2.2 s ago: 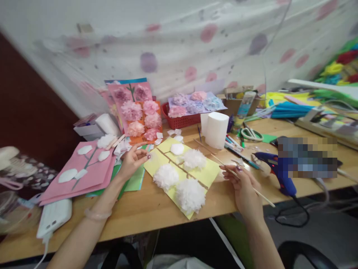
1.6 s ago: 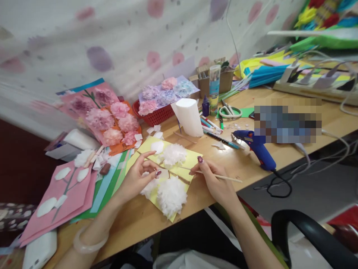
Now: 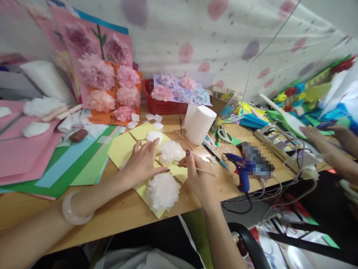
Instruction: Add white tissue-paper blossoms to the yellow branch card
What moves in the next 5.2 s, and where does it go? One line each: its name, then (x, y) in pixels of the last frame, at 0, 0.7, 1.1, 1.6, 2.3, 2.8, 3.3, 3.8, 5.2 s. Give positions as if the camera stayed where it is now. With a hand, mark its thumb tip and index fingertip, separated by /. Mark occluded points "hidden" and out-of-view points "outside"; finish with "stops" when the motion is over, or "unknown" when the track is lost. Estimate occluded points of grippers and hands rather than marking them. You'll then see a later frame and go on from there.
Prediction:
thin wooden skewer: (191, 167) (180, 165) (185, 183) (189, 183) (198, 180) (218, 188) (212, 184) (263, 202) (252, 180)
left hand: (166, 166)/(160, 141) (166, 166)/(161, 144) (166, 166)/(162, 149) (165, 165)/(161, 148) (164, 165)/(167, 162) (150, 155)/(153, 156) (147, 174)/(152, 157) (138, 152)/(140, 148) (153, 161)/(156, 158)
right hand: (188, 153)/(180, 166) (181, 151)/(177, 166) (185, 168)/(179, 179) (188, 170)/(179, 181) (202, 170)/(187, 177) (218, 171)/(203, 180) (208, 170)/(194, 173) (266, 183)/(251, 200) (229, 170)/(230, 171)

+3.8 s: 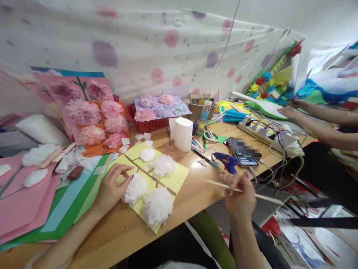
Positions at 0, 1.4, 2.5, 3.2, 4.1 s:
thin wooden skewer: (243, 191) (233, 173) (189, 184) (187, 182) (191, 183)
blue hot glue gun: (227, 161) (224, 168) (180, 185) (179, 184) (182, 182)
left hand: (131, 174)/(132, 170) (145, 179)/(148, 175) (158, 169)/(161, 167) stops
right hand: (241, 174)/(234, 192) (212, 169)/(216, 170) (172, 185)/(183, 190) (171, 185)/(184, 192) (174, 183)/(186, 191)

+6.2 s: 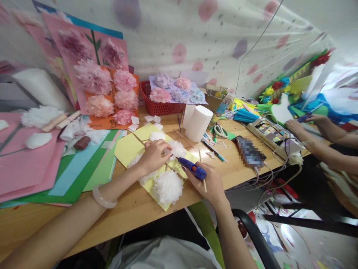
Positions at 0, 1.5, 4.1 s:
thin wooden skewer: (202, 170) (232, 167) hidden
blue hot glue gun: (192, 168) (223, 160) (237, 154)
left hand: (169, 153)/(172, 152) (155, 146)/(159, 155) (108, 142)/(104, 128)
right hand: (186, 169)/(197, 178) (215, 163)/(212, 170) unknown

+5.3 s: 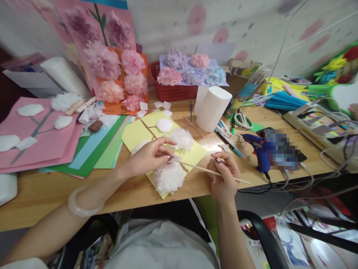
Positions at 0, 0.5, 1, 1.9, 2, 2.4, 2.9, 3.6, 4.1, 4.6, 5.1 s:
thin wooden skewer: (213, 172) (218, 169) (214, 172) (213, 164) (214, 164) (215, 165) (213, 166) (201, 152) (232, 162) (227, 164) (228, 165)
small white tissue-paper square: (175, 159) (176, 157) (176, 158) (182, 146) (184, 144) (185, 142) (184, 143) hidden hidden hidden hidden
left hand: (175, 160)/(176, 146) (178, 162)/(177, 146) (179, 162)/(177, 145) (185, 149)/(182, 135) (185, 149)/(183, 135) (184, 145)/(188, 133) (184, 143)/(189, 132) (157, 142)/(161, 136) (144, 136)/(152, 134) (103, 119)/(107, 112) (108, 116)/(108, 106)
right hand: (217, 160)/(213, 158) (222, 159)/(219, 158) (220, 160)/(217, 159) (219, 158)/(217, 155) (220, 158)/(218, 154) (220, 157)/(215, 154) (218, 158)/(213, 154) (211, 149)/(204, 144) (233, 150)/(232, 147) (226, 153)/(226, 152) (226, 154)/(226, 153)

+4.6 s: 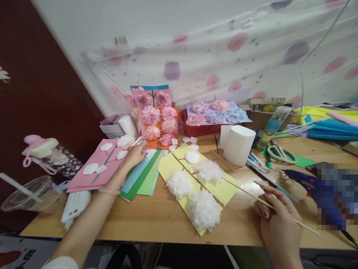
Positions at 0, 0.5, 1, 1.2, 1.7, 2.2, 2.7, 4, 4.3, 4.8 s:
thin wooden skewer: (267, 204) (269, 206) (245, 202) (245, 203) (251, 206) (251, 201) (255, 208) (255, 203) (251, 201) (242, 195)
small white tissue-paper square: (149, 154) (151, 153) (200, 182) (203, 181) (206, 187) (208, 180) (211, 185) (218, 175) (219, 175) hidden
left hand: (146, 153)/(149, 147) (151, 150)/(151, 143) (195, 181)/(197, 165) (201, 183)/(203, 169) (208, 186)/(207, 172) (212, 186)/(208, 171) (211, 187)/(211, 170) (219, 175)/(222, 163) (221, 176)/(224, 164) (199, 179)/(199, 162)
right hand: (262, 191)/(263, 190) (262, 192)/(263, 191) (249, 191)/(245, 187) (248, 190)/(242, 187) (251, 192)/(245, 189) (258, 192)/(252, 190) (260, 195)/(253, 192) (259, 193)/(256, 188) (253, 190)/(249, 187) (248, 191)/(247, 186)

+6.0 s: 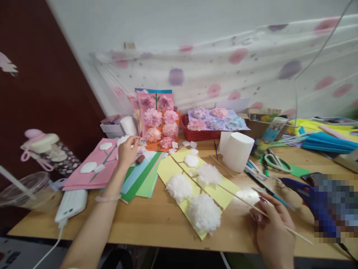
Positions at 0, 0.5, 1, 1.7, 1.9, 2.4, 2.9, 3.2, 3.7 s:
thin wooden skewer: (263, 214) (263, 215) (263, 215) (253, 214) (252, 215) (252, 218) (250, 214) (253, 216) (253, 217)
small white tissue-paper square: hidden (143, 143) (162, 148) (206, 184) (208, 193) (209, 197) (207, 191) stops
left hand: (138, 142)/(141, 139) (143, 146)/(143, 146) (158, 146)/(158, 146) (204, 188)/(205, 179) (209, 194)/(206, 188) (211, 197)/(209, 186) (211, 198)/(208, 183) (211, 196)/(205, 181) (212, 200)/(209, 183)

